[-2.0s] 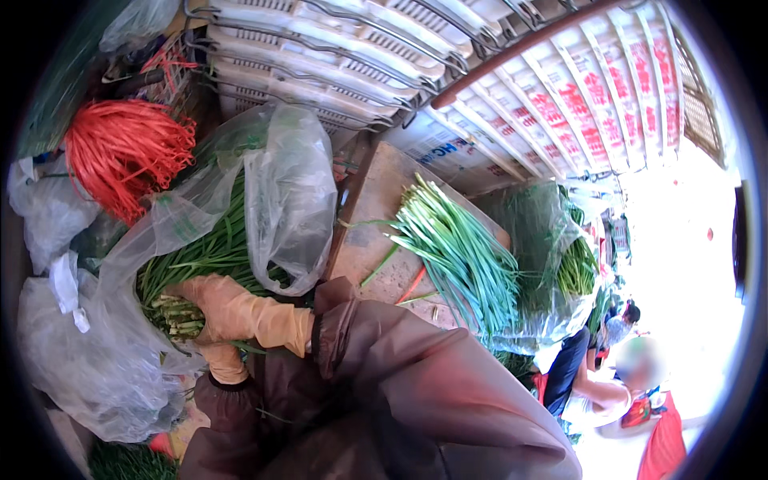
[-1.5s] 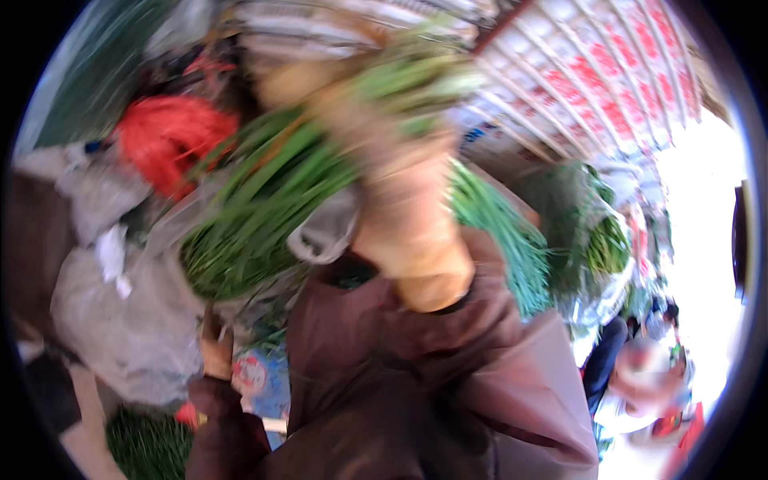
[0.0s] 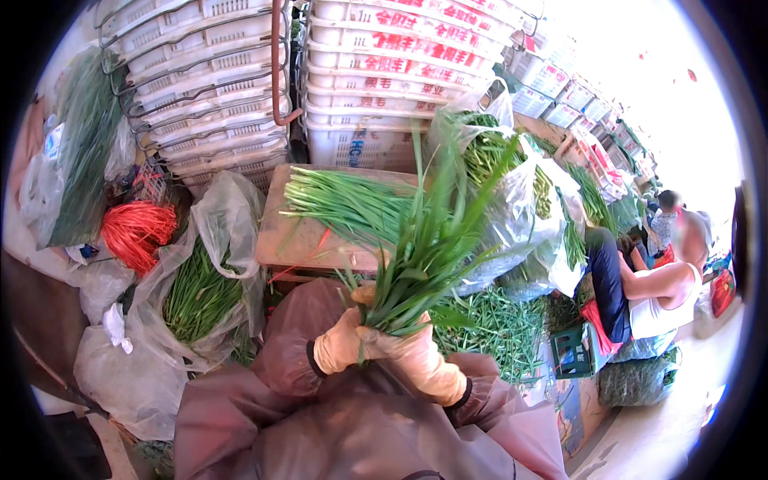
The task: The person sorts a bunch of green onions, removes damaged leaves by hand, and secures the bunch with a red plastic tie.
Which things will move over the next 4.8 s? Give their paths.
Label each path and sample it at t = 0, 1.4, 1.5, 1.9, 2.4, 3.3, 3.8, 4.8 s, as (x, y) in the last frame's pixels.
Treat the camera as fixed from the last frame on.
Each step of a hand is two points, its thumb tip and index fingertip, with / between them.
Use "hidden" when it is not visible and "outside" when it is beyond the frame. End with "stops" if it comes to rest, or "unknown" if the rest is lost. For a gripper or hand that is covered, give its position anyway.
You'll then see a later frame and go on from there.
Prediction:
small bunch of green onions: (410, 270) (385, 299) (385, 311) (392, 337) (403, 341) (425, 330) (414, 334) (411, 343)
left hand: (399, 354)/(411, 308) (374, 345)/(388, 334) (365, 356)/(380, 346) (365, 376)/(368, 365) (380, 384)/(390, 370) (413, 369)/(411, 364) (393, 383)/(400, 371) (386, 386)/(395, 369)
right hand: (357, 331)/(368, 296) (426, 339)/(438, 313) (427, 324)/(441, 300) (469, 332)/(469, 324) (460, 352)/(449, 356) (465, 331)/(489, 302) (465, 332)/(470, 327) (486, 322)/(488, 322)

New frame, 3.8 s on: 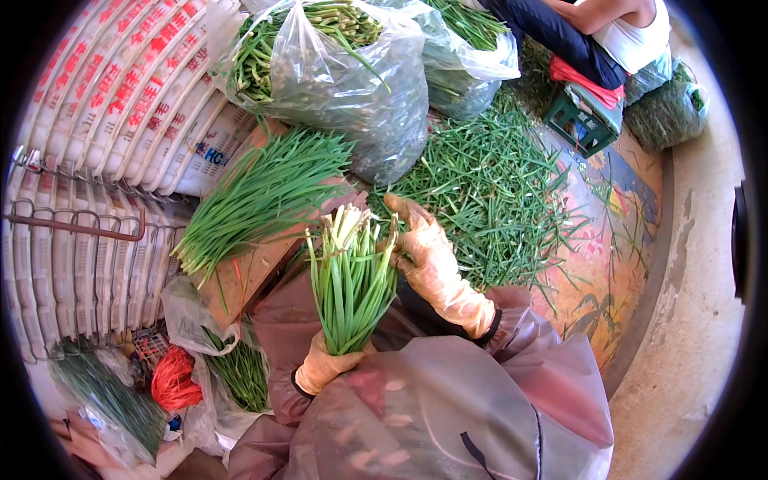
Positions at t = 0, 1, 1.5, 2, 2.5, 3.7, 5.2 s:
small bunch of green onions: (349, 290) (361, 294) (359, 295) (346, 290) (341, 293) (338, 296) (370, 302)
left hand: (365, 354)/(365, 335) (367, 354)/(367, 329) (367, 353)/(369, 327) (358, 358)/(360, 330) (352, 357)/(356, 329) (353, 363)/(357, 341) (368, 359)/(365, 334)
right hand: (393, 249)/(392, 240) (415, 210)/(416, 209) (378, 256)/(373, 242) (405, 269)/(398, 266) (391, 273)/(383, 275) (387, 290)/(383, 285) (392, 277)/(383, 255)

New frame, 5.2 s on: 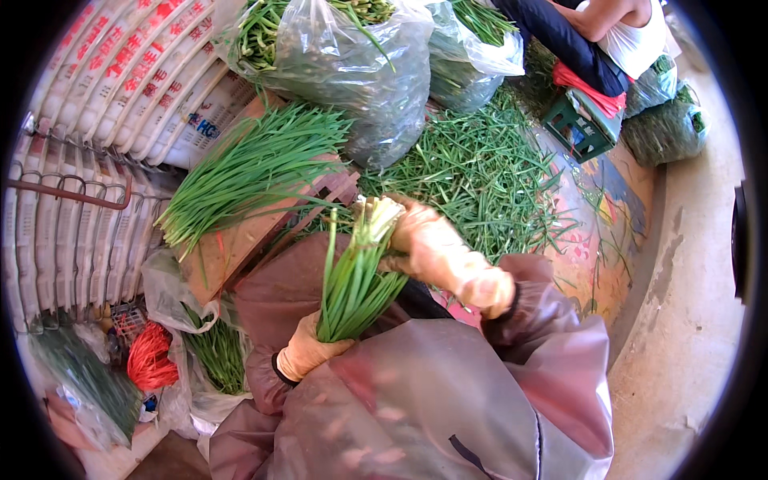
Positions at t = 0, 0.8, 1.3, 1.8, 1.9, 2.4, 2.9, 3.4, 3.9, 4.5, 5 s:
small bunch of green onions: (358, 282) (356, 271) (353, 267) (353, 261) (349, 260) (363, 281) (359, 281) (373, 284) (354, 280) (372, 295) (346, 280)
left hand: (352, 341)/(350, 315) (350, 330)/(349, 300) (344, 323)/(339, 286) (333, 309)/(329, 267) (329, 311)/(323, 269) (346, 339)/(350, 308) (351, 336)/(352, 310) (352, 339)/(357, 317) (337, 346)/(346, 321) (346, 346)/(351, 323) (349, 338)/(344, 309)
right hand: (384, 256)/(377, 233) (528, 172)/(538, 164) (393, 223)/(392, 238) (379, 231)/(387, 242) (364, 234)/(372, 248) (396, 223)/(384, 209) (389, 247)/(382, 227) (410, 228)/(393, 223) (536, 181)/(540, 166) (376, 222)/(370, 214) (348, 241)/(353, 250)

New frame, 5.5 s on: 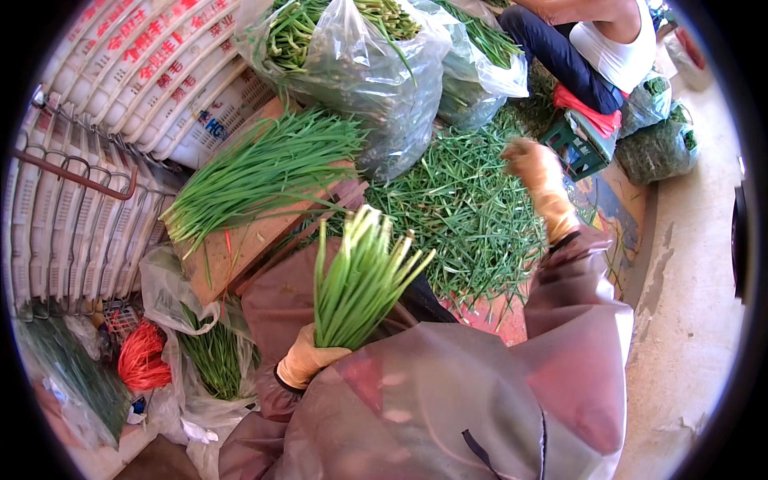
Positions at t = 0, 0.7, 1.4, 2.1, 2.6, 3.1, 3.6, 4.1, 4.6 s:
small bunch of green onions: (358, 288) (367, 279) (489, 206) (348, 309) (326, 263) (328, 265) (345, 267) (347, 276) (329, 263)
left hand: (348, 349)/(348, 322) (374, 348)/(380, 325) (357, 285)/(368, 274) (359, 370)/(406, 298) (338, 311)/(351, 270) (349, 322)/(368, 282) (364, 319)/(366, 311) (352, 323)/(367, 322) (346, 317)/(352, 312)
right hand: (503, 172)/(504, 159) (394, 227)/(341, 187) (607, 95)/(553, 57) (368, 205)/(255, 149) (340, 246)/(319, 199) (350, 238)/(332, 198) (339, 231)/(331, 206) (348, 230)/(350, 229) (364, 227)/(369, 221)

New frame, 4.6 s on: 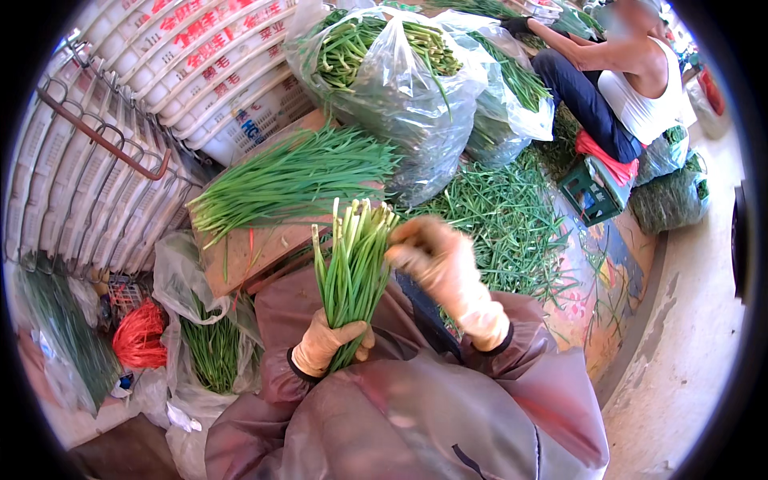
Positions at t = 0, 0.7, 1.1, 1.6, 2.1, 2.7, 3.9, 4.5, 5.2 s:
small bunch of green onions: (354, 274) (368, 276) (361, 277) (361, 282) (385, 278) (461, 213) (351, 310) (314, 287) (302, 281)
left hand: (363, 327)/(368, 323) (374, 328)/(376, 316) (370, 327)/(369, 315) (366, 336)/(370, 326) (355, 303)/(401, 322) (296, 333)/(309, 333) (346, 265)/(344, 246) (268, 261)/(243, 228) (245, 290)/(252, 232)
right hand: (395, 244)/(400, 240) (479, 211)/(483, 192) (391, 266)/(392, 252) (532, 193)/(534, 184) (431, 288)/(362, 231) (561, 145)/(527, 104) (265, 278)/(217, 236) (332, 341)/(325, 328) (319, 338)/(319, 334)

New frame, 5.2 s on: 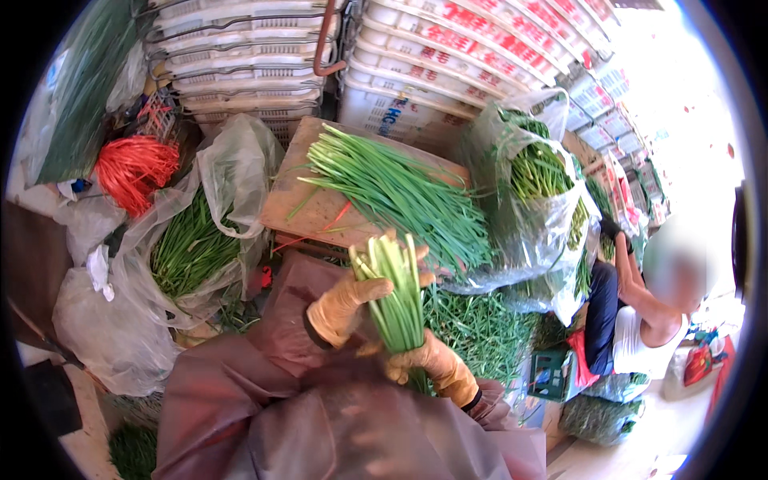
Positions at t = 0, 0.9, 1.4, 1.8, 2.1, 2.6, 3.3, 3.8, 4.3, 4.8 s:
small bunch of green onions: (396, 302) (411, 113) (369, 184) (377, 177) (365, 177) (370, 180) (370, 204) (388, 204) stops
large bunch of green onions: (400, 196) (400, 196) (368, 204) (373, 199) (373, 195) (374, 202) (375, 218) (395, 216) stops
red plastic tie: (340, 215) (340, 215) (340, 215) (340, 215) (340, 215) (340, 215) (340, 215) (340, 215) (353, 227) (327, 244)
left hand: (386, 286)/(403, 232) (350, 229)/(344, 215) (354, 185)/(351, 204) (352, 177)/(355, 194) (352, 180)/(352, 195) (353, 170)/(368, 150) (353, 191)/(360, 171) (348, 196)/(362, 165) (349, 190)/(362, 165) (347, 205)/(365, 164)
right hand: (389, 363)/(371, 352) (420, 128)/(423, 108) (387, 182)/(376, 148) (384, 183)/(371, 150) (367, 211)/(383, 147) (365, 184)/(371, 151) (369, 160)/(368, 158) (396, 302)/(392, 297) (336, 255)/(330, 250) (343, 250)/(341, 246)

